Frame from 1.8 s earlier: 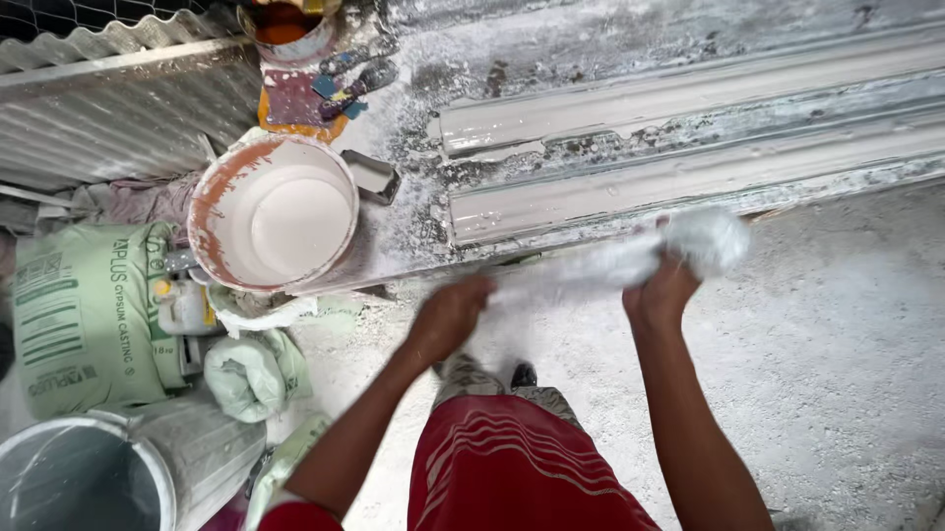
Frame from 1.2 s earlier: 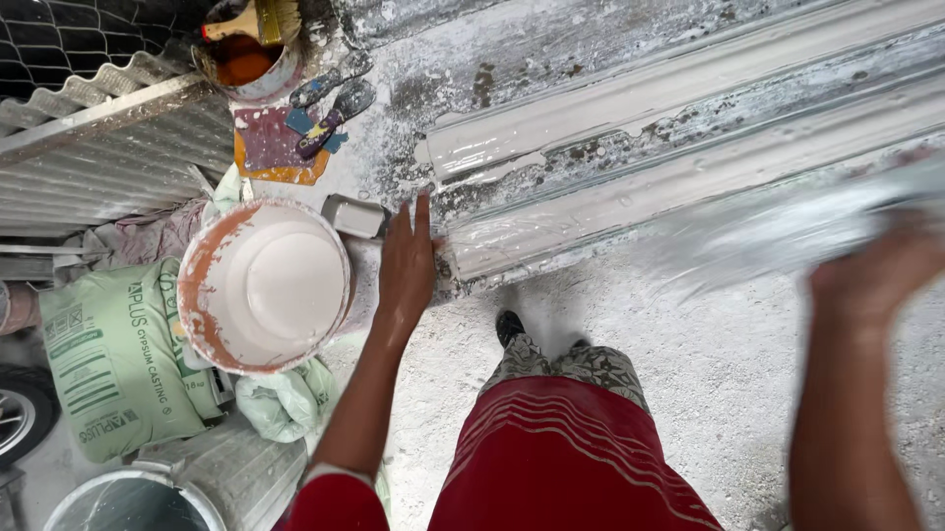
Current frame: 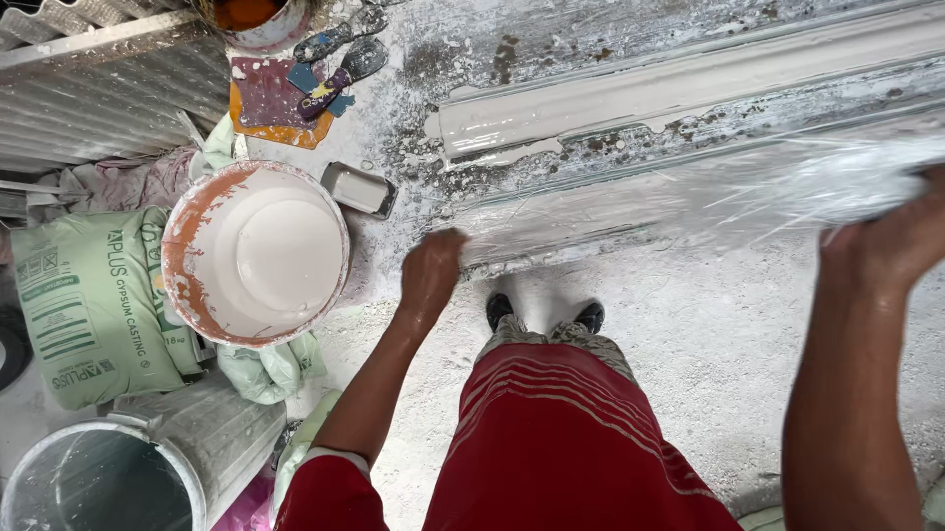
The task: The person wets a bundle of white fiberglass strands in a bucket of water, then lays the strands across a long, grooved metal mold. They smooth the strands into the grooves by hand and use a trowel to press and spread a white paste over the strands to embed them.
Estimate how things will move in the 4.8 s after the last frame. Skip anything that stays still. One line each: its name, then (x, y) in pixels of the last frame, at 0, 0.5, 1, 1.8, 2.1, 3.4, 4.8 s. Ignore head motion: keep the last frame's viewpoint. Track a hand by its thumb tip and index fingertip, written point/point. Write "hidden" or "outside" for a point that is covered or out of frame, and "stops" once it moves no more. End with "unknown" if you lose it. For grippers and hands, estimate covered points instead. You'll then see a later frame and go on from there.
bundle of white fiberglass strands: (849, 180) (804, 190) (852, 139) outside (908, 163) outside outside
left hand: (450, 245)/(453, 244) (558, 277)/(567, 279) (706, 244)/(707, 224) (647, 231)/(653, 224) (731, 252)/(725, 219) (942, 225)/(942, 207) (858, 187)/(838, 171)
right hand: outside/(927, 124) (921, 158)/(876, 134) (864, 113)/(842, 110) outside outside/(944, 118) outside outside

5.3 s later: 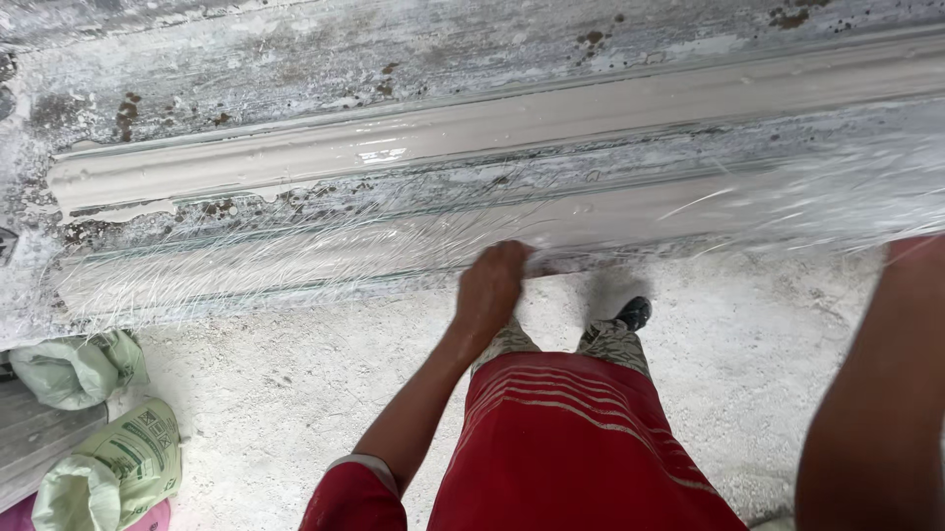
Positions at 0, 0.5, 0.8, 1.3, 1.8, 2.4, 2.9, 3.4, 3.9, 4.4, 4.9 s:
bundle of white fiberglass strands: (871, 195) outside (895, 187) outside outside outside outside outside outside outside outside
left hand: (514, 263)/(521, 252) (605, 262)/(622, 256) (695, 263)/(677, 239) (657, 244)/(639, 229) (674, 232)/(665, 215) (712, 229)/(689, 209) outside/(944, 218) (794, 209)/(780, 214) (728, 211)/(709, 208) outside outside

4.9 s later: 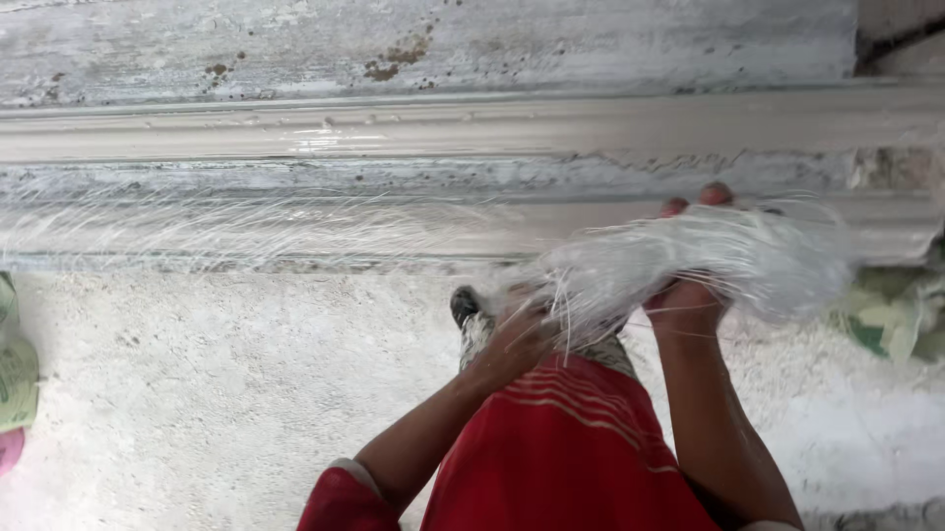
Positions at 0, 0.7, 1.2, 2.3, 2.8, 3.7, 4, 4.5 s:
bundle of white fiberglass strands: (694, 258) (857, 238) (823, 267) outside outside outside outside outside
left hand: (558, 306)/(562, 291) (651, 285)/(649, 281) (684, 318)/(686, 299) (753, 270)/(747, 256) (723, 246)/(698, 236) (922, 279)/(916, 274) (834, 232)/(805, 232) (919, 237)/(916, 235)
right hand: (805, 235)/(757, 182) outside/(892, 167) outside/(899, 200) outside outside outside outside outside

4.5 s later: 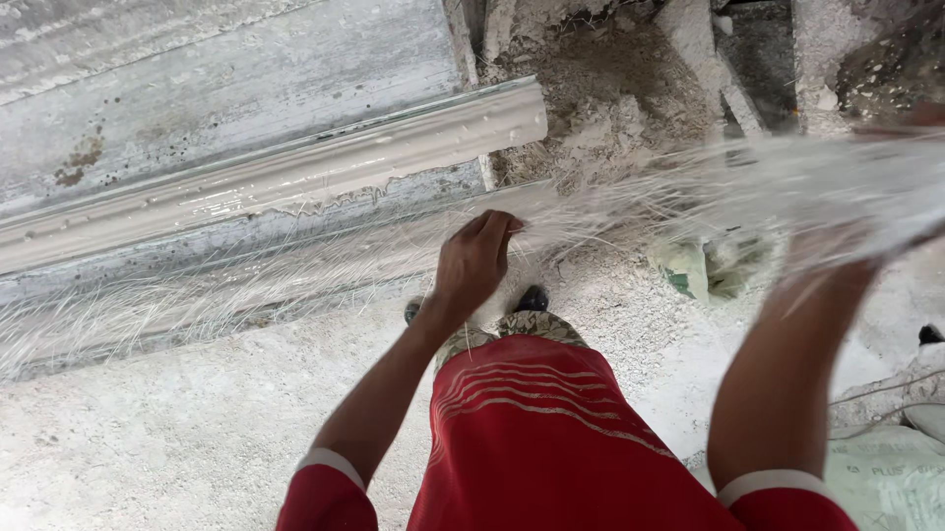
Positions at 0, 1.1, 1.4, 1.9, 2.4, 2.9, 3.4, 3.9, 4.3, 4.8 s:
bundle of white fiberglass strands: (827, 189) (867, 136) (860, 99) (843, 133) (479, 197) (92, 388) outside outside outside outside
left hand: (513, 229)/(519, 225) (471, 233)/(451, 199) (425, 210)/(427, 188) (424, 254)/(426, 250) (329, 331)/(344, 263) (129, 477)/(168, 459) outside outside outside outside
right hand: (927, 150)/(918, 124) outside outside (933, 78)/(943, 46) (482, 182)/(461, 151) (54, 358)/(33, 363) outside outside outside outside

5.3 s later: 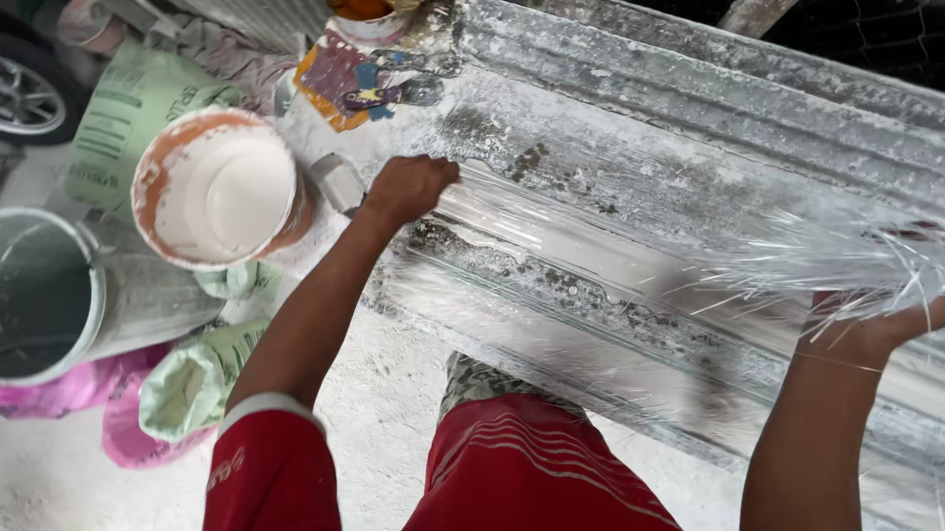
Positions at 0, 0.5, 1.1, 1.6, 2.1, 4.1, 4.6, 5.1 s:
bundle of white fiberglass strands: (849, 263) (631, 264) (651, 294) (827, 287) (702, 260) outside (928, 391) outside
left hand: (442, 182)/(448, 177) (511, 255)/(524, 250) (484, 223)/(493, 209) (429, 192)/(436, 185) (501, 254)/(509, 259) (697, 341)/(702, 338) (753, 387)/(778, 368) (788, 352)/(763, 320)
right hand: outside/(919, 234) (639, 259)/(646, 235) (690, 293)/(686, 253) (908, 303)/(899, 253) (749, 264)/(751, 235) outside outside outside

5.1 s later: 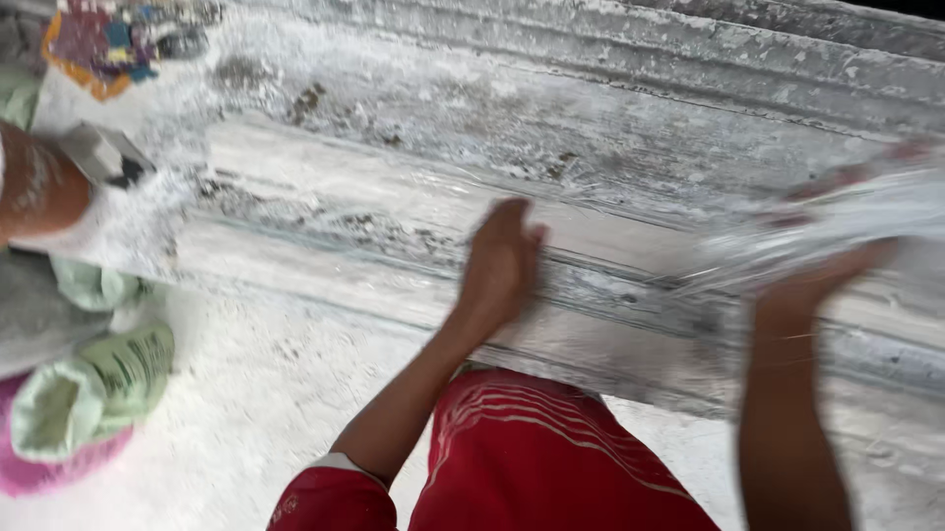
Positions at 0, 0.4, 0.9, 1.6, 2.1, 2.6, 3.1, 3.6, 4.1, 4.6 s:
bundle of white fiberglass strands: (842, 218) (922, 220) (733, 256) (367, 318) (319, 333) (342, 330) (455, 315) (708, 284) outside outside
left hand: (536, 239)/(522, 215) (569, 243)/(561, 244) (601, 305)/(604, 310) (337, 426)/(318, 399) (332, 411)/(365, 407) (356, 403)/(383, 401) (464, 401)/(484, 400) (598, 373)/(598, 373) (593, 249)/(573, 231) (650, 277)/(641, 274)
right hand: (906, 200)/(881, 145) outside (746, 243)/(720, 203) (344, 314)/(313, 306) (299, 343)/(271, 337) (321, 333)/(297, 329) (437, 305)/(406, 300) (719, 261)/(684, 235) outside outside

